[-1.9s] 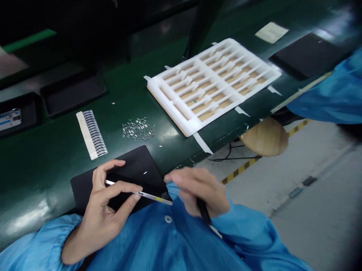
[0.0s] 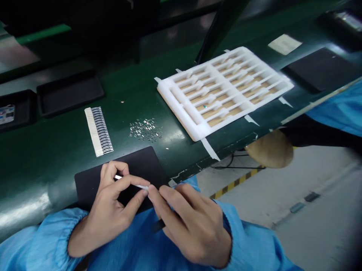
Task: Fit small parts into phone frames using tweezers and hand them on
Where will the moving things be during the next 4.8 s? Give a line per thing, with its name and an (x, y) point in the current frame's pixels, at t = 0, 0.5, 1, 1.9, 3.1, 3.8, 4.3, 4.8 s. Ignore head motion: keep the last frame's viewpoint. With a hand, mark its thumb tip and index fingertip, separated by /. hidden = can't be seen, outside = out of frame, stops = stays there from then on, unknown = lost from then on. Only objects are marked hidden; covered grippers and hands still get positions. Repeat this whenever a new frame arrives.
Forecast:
phone frame with blue strips and yellow tab: (144, 187) (153, 189) (158, 185) (155, 176) (133, 181) (134, 179) stops
black tweezers: (162, 224) (226, 200) (214, 154) (175, 141) (162, 164) (160, 161) (162, 164) (163, 173)
left hand: (142, 185)/(147, 183) (140, 185)/(150, 183) (139, 184)/(156, 185) (133, 181)/(151, 180) (131, 167)/(139, 164) (132, 167)/(140, 166) (135, 167)/(139, 166) (136, 166)/(140, 166)
right hand: (165, 203)/(150, 190) (189, 185)/(181, 173) (218, 146)/(197, 151) (163, 138)/(163, 138) (149, 168)/(148, 167) (147, 164)/(147, 164) (149, 166)/(147, 165) (150, 170)/(144, 167)

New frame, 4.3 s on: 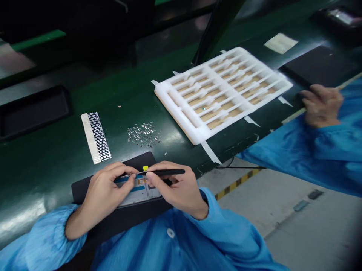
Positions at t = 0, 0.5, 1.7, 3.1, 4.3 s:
black tweezers: (162, 172) (162, 182) (160, 186) (188, 175) (153, 185)
left hand: (134, 175)/(138, 174) (135, 174)/(139, 173) (130, 175)/(136, 173) (111, 169)/(111, 167) (126, 185)/(135, 176)
right hand: (148, 174)/(146, 173) (150, 179)/(142, 176) (149, 183)/(142, 179) (176, 173)/(161, 178) (152, 174)/(147, 173)

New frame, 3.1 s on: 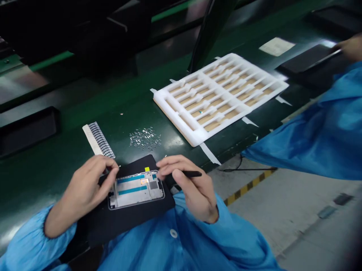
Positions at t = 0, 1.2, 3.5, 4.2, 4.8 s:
black tweezers: (182, 174) (154, 186) (211, 157) (186, 157) (185, 159)
left hand: (115, 170)/(115, 169) (129, 186)/(137, 178) unknown
right hand: (172, 172)/(159, 177) (153, 175)/(149, 175) (223, 147)/(194, 152) (175, 155)/(173, 153) (175, 157)/(171, 155)

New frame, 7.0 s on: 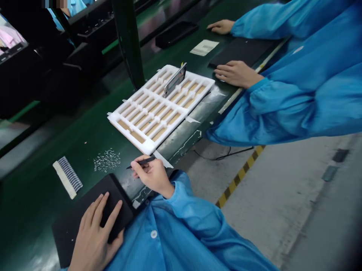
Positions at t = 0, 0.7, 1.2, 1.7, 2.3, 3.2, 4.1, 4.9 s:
phone frame with blue strips and yellow tab: (175, 81) (175, 81) (176, 66) (93, 151) (97, 200) (99, 215) (104, 215) (103, 214)
black tweezers: (141, 163) (140, 160) (141, 162) (141, 163) (130, 167) (121, 185) (112, 191) (113, 198)
left hand: (117, 223)/(121, 201) (160, 113)/(158, 98) (179, 59)/(176, 54) (77, 152)/(86, 141) (81, 217)/(91, 202) (92, 204)/(103, 199) (101, 201)/(109, 197) (104, 198)/(109, 197)
right hand: (131, 163)/(132, 165) (131, 161)/(130, 163) (127, 166)/(129, 167) (131, 163)/(133, 166) (121, 168)/(124, 168) (108, 187)/(112, 187) (102, 197)/(105, 197) (106, 200)/(100, 200)

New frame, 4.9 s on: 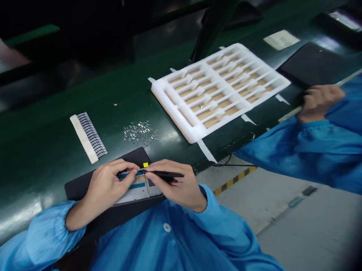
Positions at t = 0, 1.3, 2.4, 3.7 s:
black tweezers: (162, 174) (157, 177) (186, 172) (154, 181)
left hand: (136, 170)/(140, 170) (100, 156)/(99, 156) (111, 170)/(113, 167) (127, 184)/(136, 174)
right hand: (149, 173)/(145, 173) (147, 176)/(141, 176) (175, 167)/(158, 174) (158, 170)/(147, 170)

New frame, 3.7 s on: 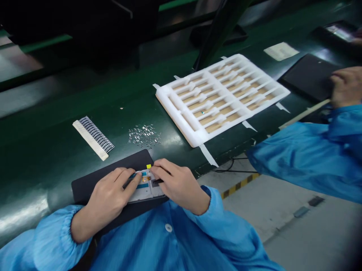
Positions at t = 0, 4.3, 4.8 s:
black tweezers: (158, 181) (184, 151) (184, 151)
right hand: (161, 171)/(151, 171) (194, 138)/(171, 148) (194, 138)/(171, 149)

